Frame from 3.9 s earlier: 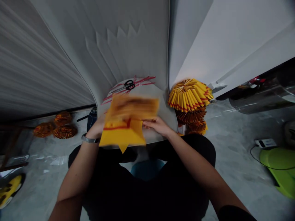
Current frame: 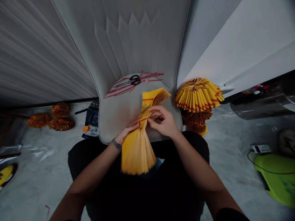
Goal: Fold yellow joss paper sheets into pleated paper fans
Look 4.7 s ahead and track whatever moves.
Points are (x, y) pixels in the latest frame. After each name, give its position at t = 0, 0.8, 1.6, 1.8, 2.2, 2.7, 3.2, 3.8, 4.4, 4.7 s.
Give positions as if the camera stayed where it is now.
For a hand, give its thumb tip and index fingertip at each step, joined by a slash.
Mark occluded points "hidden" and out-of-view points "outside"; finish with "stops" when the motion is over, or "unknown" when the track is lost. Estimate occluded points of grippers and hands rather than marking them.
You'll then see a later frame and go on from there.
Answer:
yellow joss paper bundle: (143, 126) (132, 114) (129, 122) (128, 120) (130, 118) stops
right hand: (147, 119)/(149, 114) (142, 115)/(143, 114) (152, 106)/(154, 100) (151, 111)/(152, 105) (153, 110)/(155, 96) (152, 110)/(149, 107) (151, 124)/(144, 119) (162, 120)/(152, 116) (164, 119)/(160, 115) (164, 120)/(158, 116)

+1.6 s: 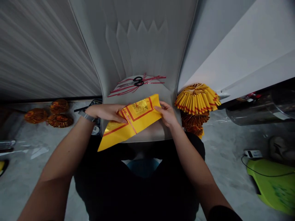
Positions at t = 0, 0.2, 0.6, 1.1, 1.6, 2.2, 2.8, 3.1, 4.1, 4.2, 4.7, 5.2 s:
left hand: (127, 116)/(130, 107) (128, 104)/(127, 102) (147, 124)/(145, 113) (148, 124)/(145, 112) (148, 124)/(145, 112) (145, 120)/(145, 110) (148, 123)/(146, 111) stops
right hand: (154, 106)/(156, 102) (153, 112)/(153, 106) (154, 111)/(157, 98) (154, 110)/(151, 107) (152, 124)/(146, 119) (162, 121)/(153, 116) (165, 120)/(161, 116) (165, 121)/(159, 117) (161, 122)/(160, 120) (161, 121)/(160, 120) (163, 118)/(160, 119) (158, 119)/(160, 119)

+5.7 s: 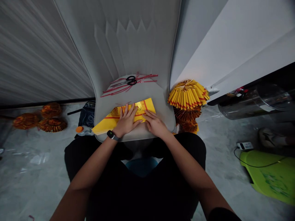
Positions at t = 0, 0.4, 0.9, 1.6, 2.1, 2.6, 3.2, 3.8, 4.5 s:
left hand: (142, 120)/(137, 107) (142, 124)/(144, 113) (142, 123)/(143, 113) (140, 121)/(141, 114) (142, 120)/(140, 109) (142, 119)/(137, 107) (136, 113)/(134, 103) (115, 113)/(112, 109) (109, 116)/(111, 111)
right hand: (147, 122)/(141, 115) (150, 120)/(146, 117) (150, 120)/(146, 117) (141, 119)/(139, 111) (155, 126)/(154, 118) (169, 120)/(166, 115) (148, 118)/(153, 116) (133, 116)/(133, 106) (117, 131)/(118, 116)

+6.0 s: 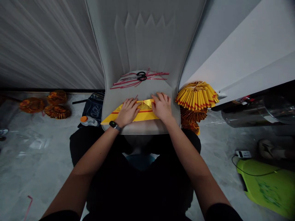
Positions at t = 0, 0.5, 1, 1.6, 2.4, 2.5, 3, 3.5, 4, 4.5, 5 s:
left hand: (140, 109)/(141, 104) (142, 111)/(142, 103) (142, 111)/(142, 102) (142, 111)/(143, 101) (141, 112)/(144, 106) (141, 112)/(145, 106) (141, 113)/(146, 109) (146, 118)/(147, 107) (146, 119)/(147, 107) (146, 122)/(147, 108) (146, 121)/(148, 107)
right hand: (153, 103)/(151, 97) (154, 103)/(153, 99) (154, 104)/(152, 104) (156, 111)/(153, 111) (158, 109)/(161, 104) (160, 108)/(164, 103) (155, 116)/(161, 104) (159, 116)/(161, 104) (161, 116)/(162, 106) (163, 122)/(165, 116) (162, 118)/(160, 116)

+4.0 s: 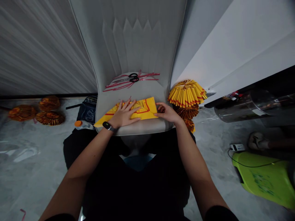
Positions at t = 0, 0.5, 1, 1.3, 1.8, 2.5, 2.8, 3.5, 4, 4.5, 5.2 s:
left hand: (139, 119)/(140, 107) (140, 122)/(140, 108) (140, 121)/(141, 107) (139, 121)/(142, 111) (139, 122)/(141, 111) (138, 117)/(139, 109) (141, 118)/(140, 108) (142, 117)/(136, 103) (141, 115)/(136, 103) (155, 127)/(156, 116) (144, 113)/(141, 101)
right hand: (154, 115)/(154, 105) (156, 120)/(158, 114) (155, 117)/(154, 115) (153, 117)/(153, 118) (152, 114)/(152, 118) (153, 116)/(153, 116) (152, 115)/(157, 113) (155, 116)/(162, 116) stops

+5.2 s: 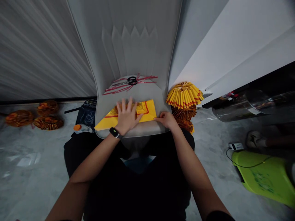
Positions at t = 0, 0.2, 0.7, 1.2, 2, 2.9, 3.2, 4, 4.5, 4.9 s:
left hand: (144, 115)/(140, 103) (151, 122)/(149, 112) (138, 116)/(138, 107) (138, 117)/(137, 107) (138, 116)/(135, 105) (138, 116)/(135, 106) (138, 117)/(136, 106) (138, 119)/(142, 111) (140, 120)/(138, 108) (139, 119)/(138, 108)
right hand: (154, 119)/(161, 119) (154, 119)/(161, 119) (154, 119)/(160, 119) (135, 126)/(139, 112) (156, 118)/(155, 117) (152, 119)/(152, 118) (140, 130)/(140, 119) (142, 130)/(141, 119) (141, 130)/(142, 118) (139, 131)/(141, 118)

